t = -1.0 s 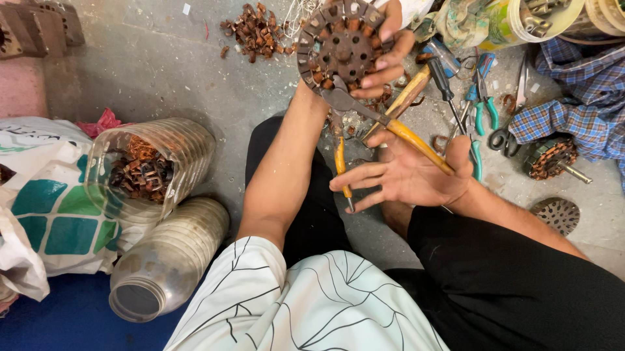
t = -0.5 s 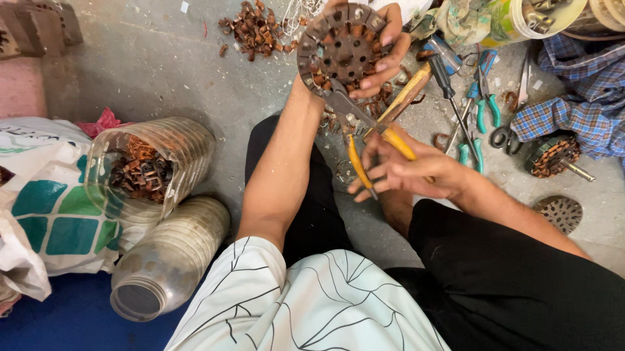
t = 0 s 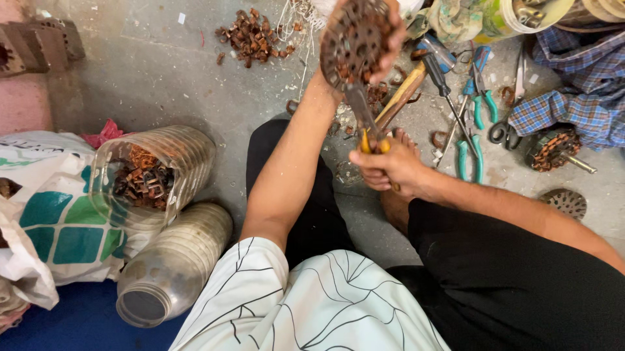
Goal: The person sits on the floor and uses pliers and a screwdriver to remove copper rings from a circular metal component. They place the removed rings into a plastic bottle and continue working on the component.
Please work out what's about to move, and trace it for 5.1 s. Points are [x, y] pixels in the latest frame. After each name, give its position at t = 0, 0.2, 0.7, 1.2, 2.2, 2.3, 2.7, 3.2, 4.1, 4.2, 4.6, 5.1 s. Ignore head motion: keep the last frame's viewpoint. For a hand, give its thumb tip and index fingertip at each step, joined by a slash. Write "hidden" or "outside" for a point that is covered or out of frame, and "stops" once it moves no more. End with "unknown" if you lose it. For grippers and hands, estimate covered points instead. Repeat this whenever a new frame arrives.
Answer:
round metal stator with copper rings: [355, 43] [336, 38] [345, 33] [337, 38] [352, 61] [354, 61] [351, 59] [371, 56] [336, 52] [340, 56] [346, 43] [340, 44]
yellow-handled pliers: [369, 127] [375, 113] [376, 113] [362, 120] [364, 127] [365, 127] [365, 130] [374, 135] [368, 132] [370, 135] [381, 122] [374, 121]
left hand: outside/[386, 31] outside/[355, 4] [331, 5]/[370, 4] [346, 4]/[374, 15] outside/[393, 62] outside/[394, 63] [357, 1]/[387, 61] [375, 4]/[402, 57] outside/[371, 40] outside/[379, 46] [349, 4]/[382, 18] [336, 14]/[362, 12]
right hand: [356, 160]/[369, 165] [377, 134]/[378, 135] [417, 177]/[385, 130] [438, 156]/[376, 141] [486, 136]/[373, 127] [474, 143]/[373, 133] [411, 162]/[378, 140] [361, 174]/[375, 170] [403, 163]/[374, 149] [419, 161]/[380, 152] [382, 172]/[392, 162] [408, 196]/[384, 155]

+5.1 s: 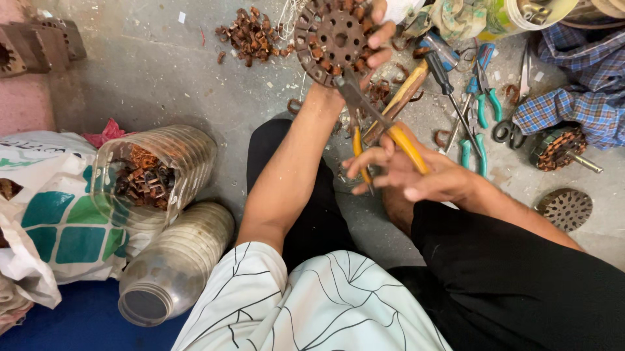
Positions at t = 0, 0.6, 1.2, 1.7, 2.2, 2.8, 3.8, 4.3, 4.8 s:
round metal stator with copper rings: [337, 40] [337, 49] [343, 34] [341, 45] [329, 38] [330, 48] [316, 47] [326, 27] [308, 22]
yellow-handled pliers: [370, 122] [368, 129] [377, 116] [394, 115] [441, 100] [447, 109] stops
black-handled screwdriver: [451, 98] [451, 98] [451, 98] [451, 98] [451, 98] [486, 78] [511, 101] [476, 138] [375, 125]
left hand: [333, 9]/[359, 6] [338, 4]/[370, 23] [323, 6]/[364, 10] [307, 18]/[347, 10] [298, 7]/[324, 16] [293, 19]/[330, 20] [281, 22]/[314, 12] [280, 17]/outside [259, 29]/outside
right hand: [407, 197]/[383, 154] [419, 182]/[379, 151] [378, 159]/[383, 148] [391, 152]/[398, 138] [447, 140]/[451, 128] [455, 105]/[462, 94] [516, 115]/[543, 103] [490, 191]/[491, 145] [399, 163]/[390, 124]

